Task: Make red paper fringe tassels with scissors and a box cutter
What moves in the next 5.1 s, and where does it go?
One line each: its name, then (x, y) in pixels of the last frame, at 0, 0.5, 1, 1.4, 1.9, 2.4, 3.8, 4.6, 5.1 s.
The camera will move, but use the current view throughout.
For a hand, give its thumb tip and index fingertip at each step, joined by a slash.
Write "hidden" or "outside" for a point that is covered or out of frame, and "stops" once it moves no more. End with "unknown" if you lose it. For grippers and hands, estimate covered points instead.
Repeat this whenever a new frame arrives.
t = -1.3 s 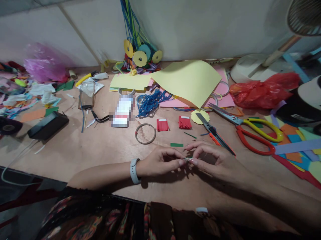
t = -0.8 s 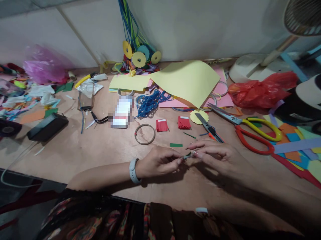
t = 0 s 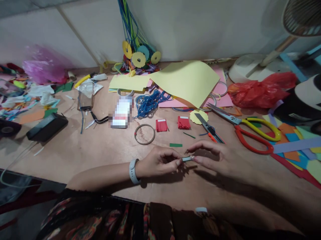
thin tape roll: (144, 134) (144, 134) (144, 134) (144, 134) (144, 134) (144, 134) (144, 133) (152, 141) (157, 146)
left hand: (183, 163)/(185, 165) (184, 169)/(187, 169) (181, 159)/(182, 161) (177, 150)/(175, 145) (171, 145)/(169, 145) (173, 143)/(170, 143) (169, 142)/(165, 144) (149, 158)/(144, 158) (165, 156)/(160, 157)
right hand: (191, 158)/(188, 152) (186, 164)/(191, 167) (187, 153)/(190, 160) (191, 148)/(194, 151) (180, 145)/(181, 144) (182, 143)/(182, 144) (187, 143)/(190, 149) (190, 139)/(192, 141) (187, 144)/(187, 146)

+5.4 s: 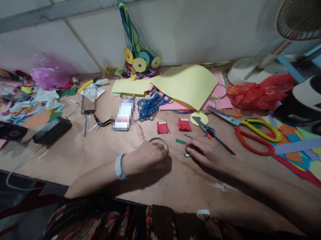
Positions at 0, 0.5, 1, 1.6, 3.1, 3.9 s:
thin tape roll: (159, 147) (177, 141) (179, 145) (176, 141) (161, 143) (168, 145)
left hand: (166, 160)/(162, 158) (177, 156)/(174, 154) (183, 164)/(182, 156) (178, 158)/(178, 156) (175, 157)/(177, 149) (171, 145)/(175, 143)
right hand: (187, 147)/(187, 150) (191, 145)/(187, 141) (191, 150)/(187, 133) (189, 153)/(190, 145) (193, 146)/(192, 148) (246, 132)/(253, 134)

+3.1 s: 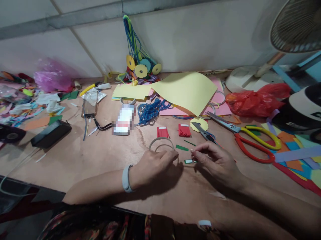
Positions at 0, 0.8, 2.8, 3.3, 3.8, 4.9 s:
thin tape roll: (161, 149) (170, 151) (168, 147) (169, 147) hidden (222, 129)
red and yellow scissors: (241, 131) (242, 129) hidden (210, 162) hidden (260, 141)
short piece of white tape: hidden (180, 141) (181, 140) (183, 141) (179, 148) hidden
left hand: (176, 163)/(177, 156) (172, 151)/(176, 149) (175, 152)/(177, 151) (176, 153)/(176, 155) (177, 153)/(178, 153) (214, 136)/(224, 137)
right hand: (193, 153)/(193, 154) (247, 139)/(254, 142) unknown

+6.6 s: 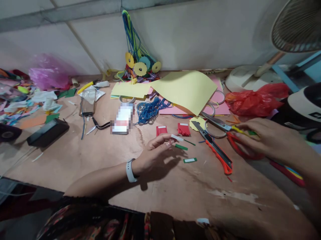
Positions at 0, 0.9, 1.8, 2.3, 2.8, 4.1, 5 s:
short piece of white tape: (177, 138) (197, 144) (184, 137) (183, 145) (181, 154) hidden (183, 154)
left hand: (173, 145)/(176, 138) (183, 167)/(181, 144) (178, 156)/(176, 149) (179, 154)/(177, 154) (179, 148)/(181, 157) (179, 149)/(180, 152) (182, 154)/(183, 158)
right hand: (231, 136)/(234, 132) (203, 143)/(204, 154) (186, 149)/(182, 139) (189, 146)/(181, 138) (194, 161)/(182, 154) (191, 147)/(187, 135) (187, 155)/(189, 163)

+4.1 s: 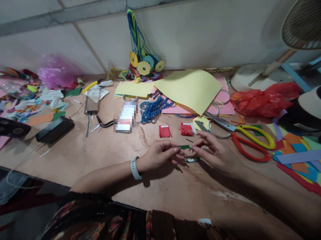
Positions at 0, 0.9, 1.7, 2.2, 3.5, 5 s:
green paper strip: (185, 147) (186, 152) (186, 152) (186, 153) (186, 151) (188, 153)
left hand: (182, 148)/(183, 151) (185, 153)/(185, 158) (185, 153)/(187, 157) (186, 154)/(187, 159) (183, 154)/(187, 153) (186, 155)/(184, 156)
right hand: (194, 147)/(190, 135) (190, 155)/(192, 162) (189, 153)/(192, 160) (189, 153)/(192, 159) (193, 152)/(188, 155) (192, 150)/(195, 155)

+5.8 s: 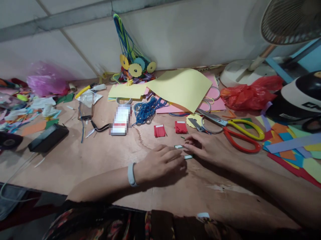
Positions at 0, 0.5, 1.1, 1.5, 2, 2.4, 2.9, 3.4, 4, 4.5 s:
orange box cutter: (200, 129) (211, 139) (212, 140) (205, 146) stops
left hand: (183, 171)/(185, 159) (181, 194)/(187, 158) (183, 175)/(181, 151) (186, 172)/(178, 156) (185, 171)/(181, 149) (186, 170)/(182, 150) (186, 169)/(182, 150) (185, 169)/(180, 151) (184, 165)/(182, 149) (184, 165)/(182, 148)
right hand: (185, 144)/(186, 144) (207, 137)/(208, 127) (213, 145)/(205, 138) (204, 150)/(197, 141) (203, 146)/(195, 137) unknown

